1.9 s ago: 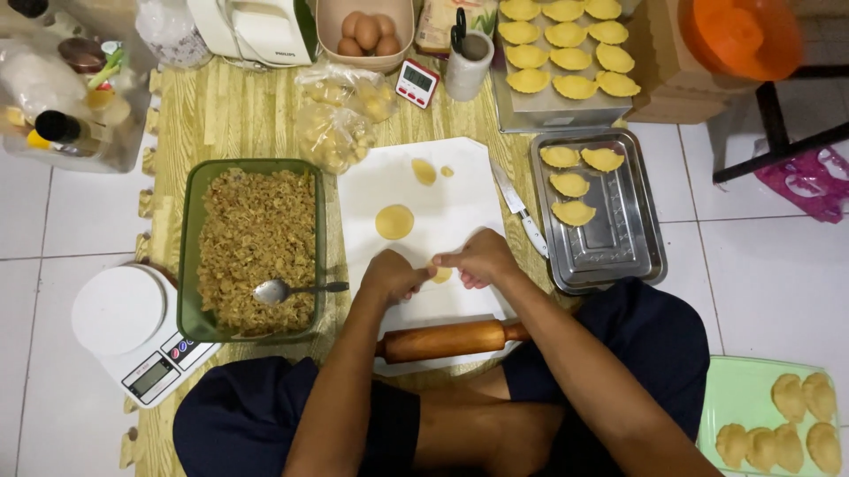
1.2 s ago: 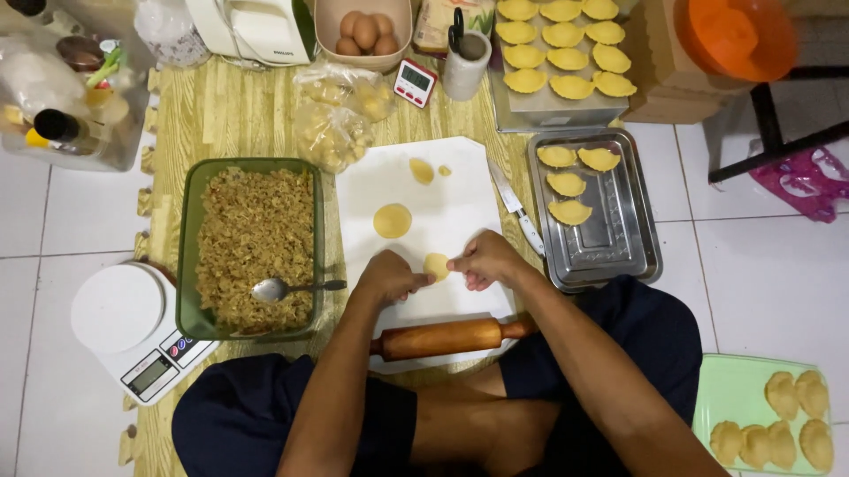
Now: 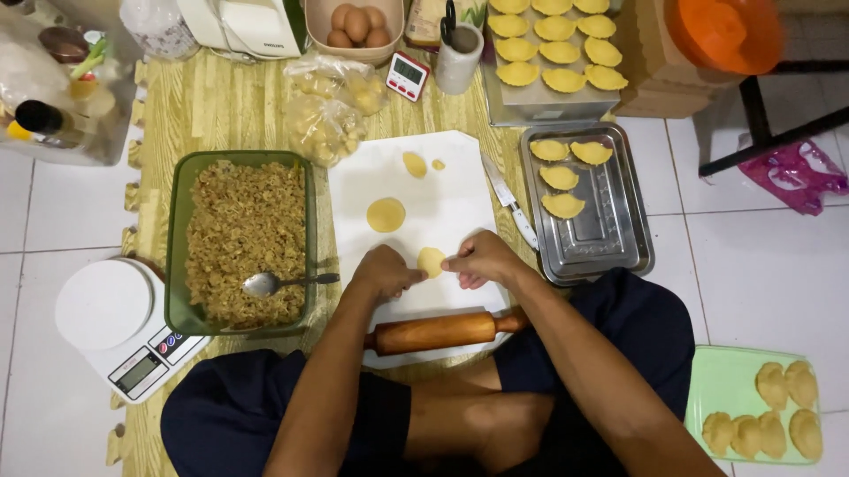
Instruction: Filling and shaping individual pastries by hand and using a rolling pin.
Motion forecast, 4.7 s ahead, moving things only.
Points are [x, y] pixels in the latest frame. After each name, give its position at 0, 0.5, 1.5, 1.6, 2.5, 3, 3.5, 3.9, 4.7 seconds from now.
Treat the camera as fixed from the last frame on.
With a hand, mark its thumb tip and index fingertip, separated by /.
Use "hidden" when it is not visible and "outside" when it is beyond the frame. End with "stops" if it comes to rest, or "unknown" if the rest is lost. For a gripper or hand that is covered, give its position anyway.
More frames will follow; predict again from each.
wooden rolling pin: [435, 333] [435, 333] [435, 333] [435, 333] [434, 335] [433, 267] [429, 263] [428, 245] [433, 293]
left hand: [418, 277]/[405, 290] [414, 264]/[407, 284] [418, 270]/[405, 288] [417, 269]/[405, 287] [415, 270]/[407, 287] [414, 245]/[406, 250] [411, 240]/[394, 236] [400, 209]/[386, 207] [406, 279]/[388, 278]
right hand: [444, 264]/[459, 269] [443, 256]/[459, 268] [443, 264]/[461, 273] [445, 265]/[462, 273] [455, 356]/[443, 320] [450, 287]/[443, 250] [439, 255]/[429, 231] [432, 220]/[426, 200] [446, 303]/[444, 262]

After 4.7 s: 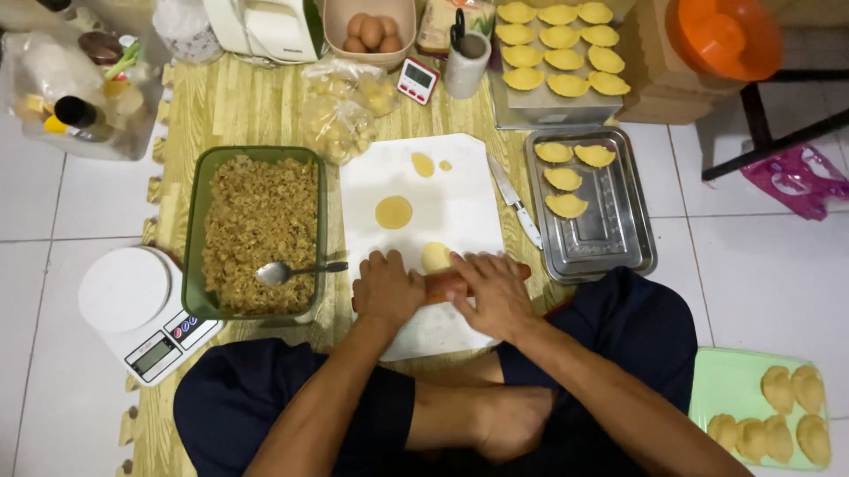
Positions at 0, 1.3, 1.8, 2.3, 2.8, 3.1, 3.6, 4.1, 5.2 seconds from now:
wooden rolling pin: [442, 286] [451, 320] stops
small piece of dough: [436, 257] [436, 260] [431, 244] [405, 210] stops
left hand: [415, 272]/[398, 271] [420, 260]/[415, 244] [423, 254]/[421, 250] [391, 220]/[396, 213] [385, 205]/[386, 195] [388, 203]/[381, 201] [402, 214]/[380, 202] [383, 217]/[388, 210] [405, 220]/[388, 208]
right hand: [454, 296]/[452, 256] [444, 254]/[441, 251] [442, 239]/[439, 237] [416, 208]/[415, 206] [416, 206]/[415, 206] [419, 206]/[416, 206] [424, 200]/[419, 198] [412, 221]/[403, 216] [419, 202]/[417, 193]

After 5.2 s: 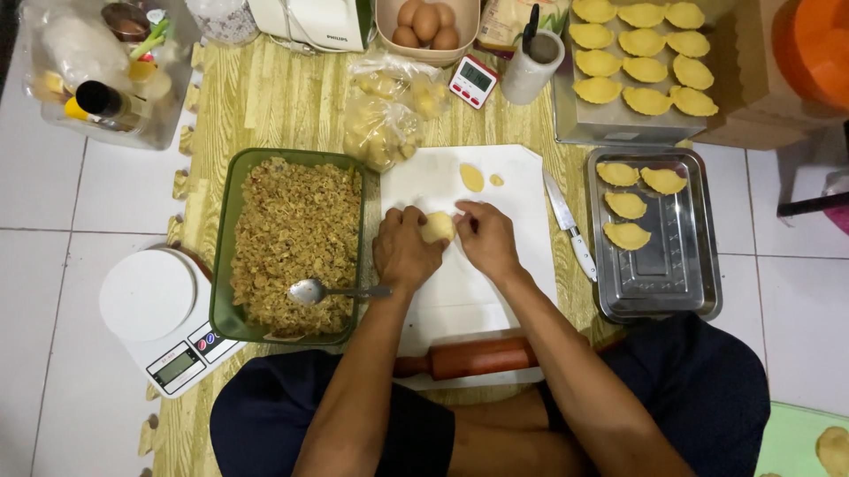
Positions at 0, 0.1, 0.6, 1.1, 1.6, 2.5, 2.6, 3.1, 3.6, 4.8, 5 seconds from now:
wooden rolling pin: [486, 356] [486, 356] [486, 356] [485, 359] [492, 288] [477, 276] [475, 265] [481, 283] [491, 339] [498, 313] [493, 281]
round dough disc: hidden hidden [446, 226] [488, 280] stops
left hand: [442, 241]/[423, 225] [442, 241]/[421, 225] [411, 237]/[409, 217] [410, 243]/[409, 228] [467, 262]/[457, 264] [455, 266]/[440, 249] [445, 236]/[430, 222] [462, 282]/[443, 249] [464, 262]/[469, 223] [467, 253]/[459, 251] [477, 251]/[458, 254]
right hand: [458, 220]/[456, 210] [448, 223]/[449, 213] [453, 226]/[458, 209] [502, 401]/[489, 342] [503, 317]/[503, 274] [489, 274]/[475, 249] [483, 246]/[475, 224] [493, 285]/[484, 248] [505, 360]/[504, 323] [502, 337]/[504, 297] [495, 306]/[504, 265]

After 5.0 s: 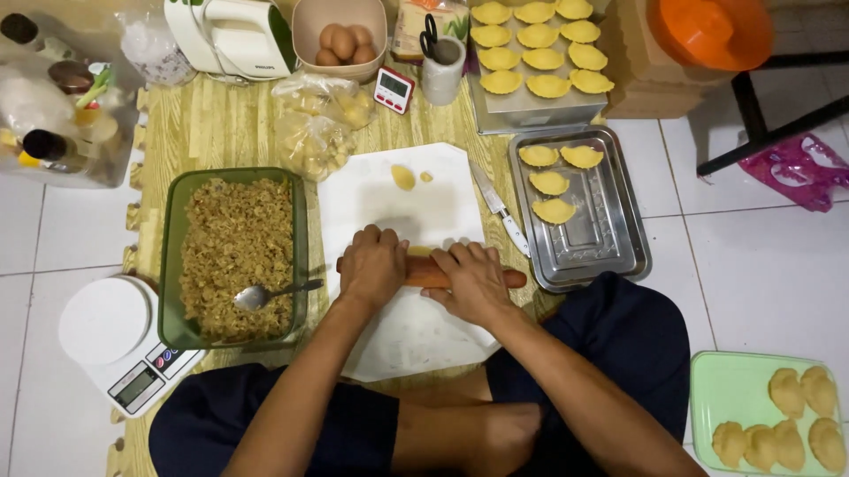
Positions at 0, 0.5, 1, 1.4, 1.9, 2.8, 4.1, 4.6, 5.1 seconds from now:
wooden rolling pin: [430, 272] [423, 252] [420, 272] [424, 292] [431, 255] [422, 278] [427, 315] [404, 263] [411, 272]
left hand: [405, 242]/[392, 249] [391, 200]/[381, 208] [395, 248]/[386, 233] [402, 293]/[393, 269] [393, 210]/[395, 198] [396, 256]/[392, 225] [400, 321]/[381, 310] [372, 253]/[357, 238] [388, 276]/[372, 246]
right hand: [429, 292]/[433, 254] [427, 225]/[430, 212] [420, 270]/[423, 237] [431, 312]/[428, 274] [436, 282]/[441, 244] [443, 279]/[449, 252] [443, 331]/[431, 295] [420, 273]/[409, 247] [417, 234]/[408, 216]

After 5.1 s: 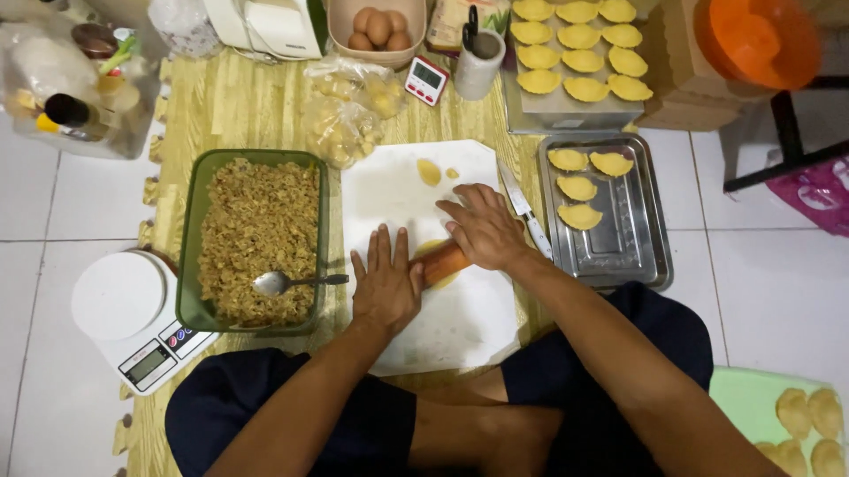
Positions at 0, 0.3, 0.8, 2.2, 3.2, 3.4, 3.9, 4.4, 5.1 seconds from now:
wooden rolling pin: [440, 262] [444, 281] [460, 300] [438, 239] [449, 286] [451, 292] [445, 255] [444, 270] [451, 306]
left hand: [419, 264]/[402, 232] [441, 308]/[420, 263] [420, 303]/[408, 297] [405, 225]/[391, 215] [427, 300]/[415, 282] [407, 271]/[409, 266] [433, 184]/[416, 163] [419, 230]/[410, 197] [432, 286]/[415, 246]
right hand: [450, 224]/[441, 204] [461, 255]/[450, 231] [492, 316]/[476, 275] [442, 211]/[435, 193] [481, 286]/[467, 261] [482, 291]/[473, 270] [470, 285]/[466, 242] [467, 324]/[456, 254] [472, 321]/[456, 287]

